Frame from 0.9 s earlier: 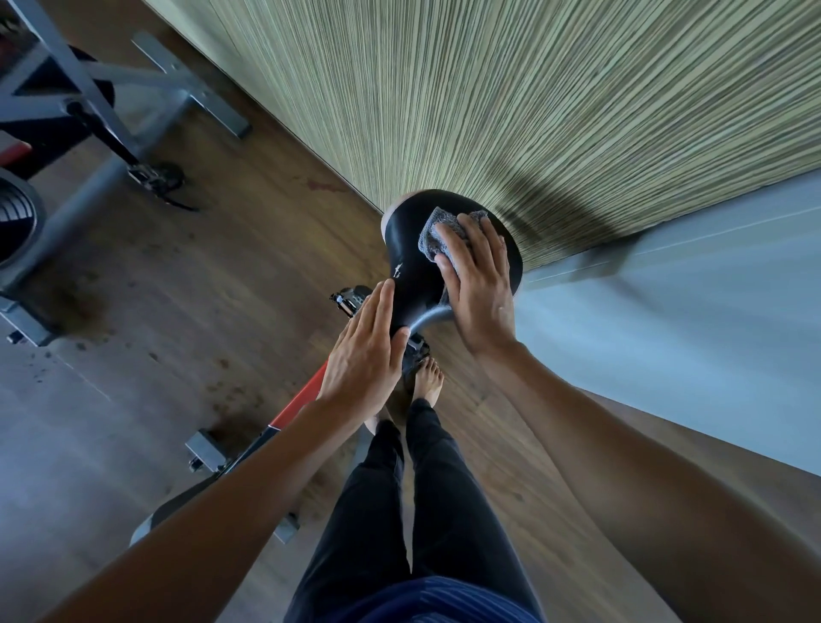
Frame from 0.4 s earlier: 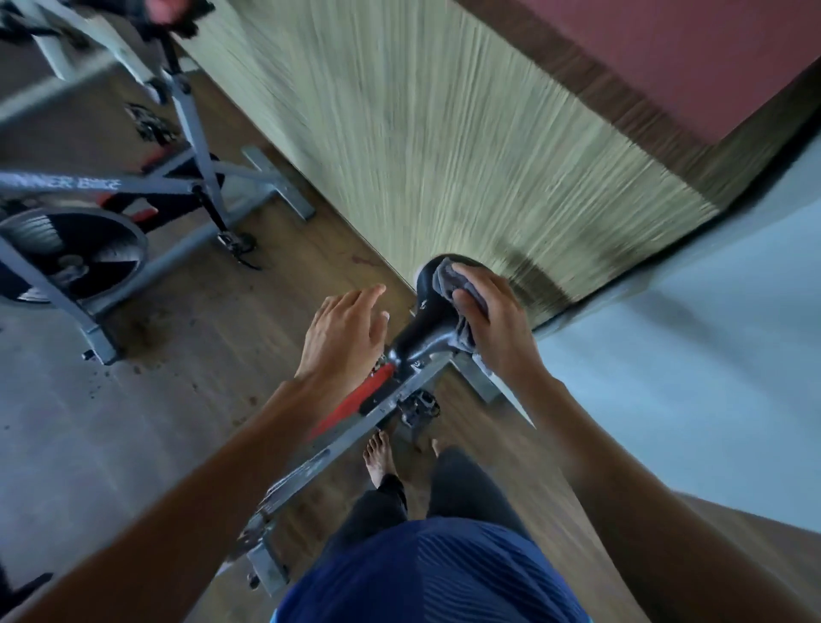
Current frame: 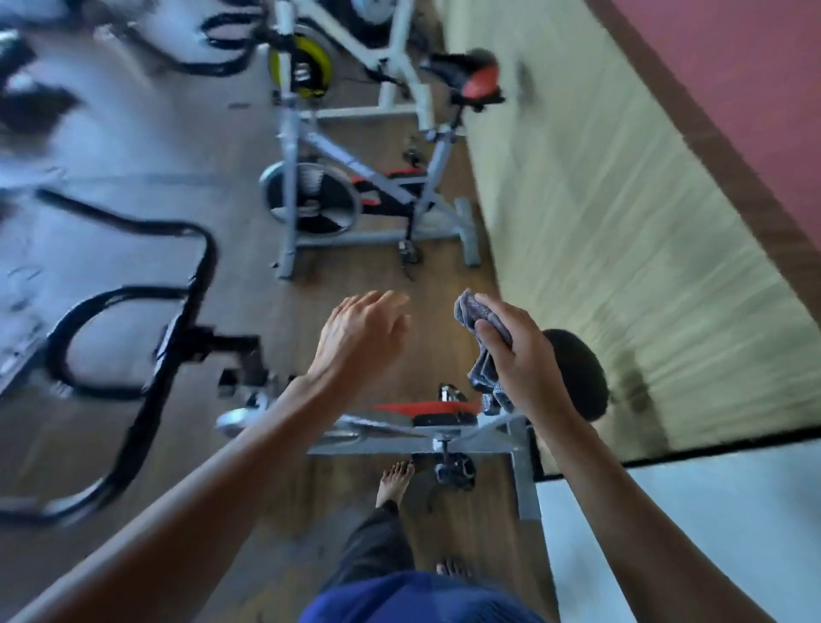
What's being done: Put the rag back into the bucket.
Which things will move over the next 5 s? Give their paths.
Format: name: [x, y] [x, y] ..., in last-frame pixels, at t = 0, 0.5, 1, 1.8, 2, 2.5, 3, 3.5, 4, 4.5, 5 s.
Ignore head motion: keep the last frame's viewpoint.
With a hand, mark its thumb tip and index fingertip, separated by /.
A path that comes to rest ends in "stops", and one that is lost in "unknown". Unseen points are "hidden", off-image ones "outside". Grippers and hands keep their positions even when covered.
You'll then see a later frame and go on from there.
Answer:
gray cleaning rag: [480, 331] [37, 567] outside outside outside outside outside outside outside outside outside
left hand: [401, 316]/[407, 304] outside outside outside outside outside outside outside outside outside outside
right hand: [481, 323]/[474, 299] [2, 594]/outside outside outside outside outside outside outside outside outside outside

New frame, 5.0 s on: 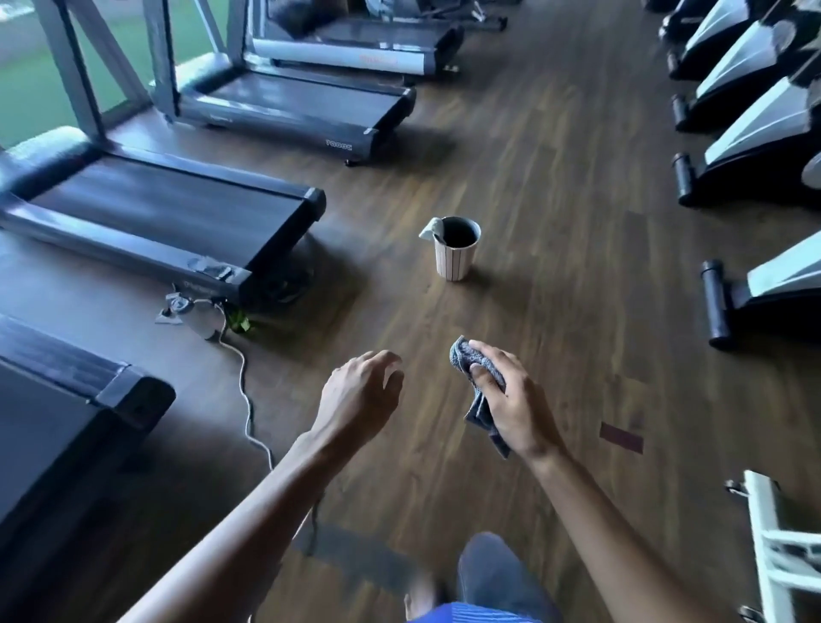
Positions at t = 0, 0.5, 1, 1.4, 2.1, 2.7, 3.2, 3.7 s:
gray cleaning rag: [475, 374] [467, 214] [455, 167] [453, 219] [450, 246] stops
left hand: [398, 367]/[401, 360] [422, 199]/[423, 201] [428, 160]/[432, 162] [432, 211]/[436, 210] [437, 242]/[440, 241] stops
right hand: [475, 367]/[468, 346] [466, 203]/[463, 193] [456, 162]/[458, 162] [455, 218]/[457, 215] [444, 247]/[453, 244] [443, 257]/[451, 247] stops

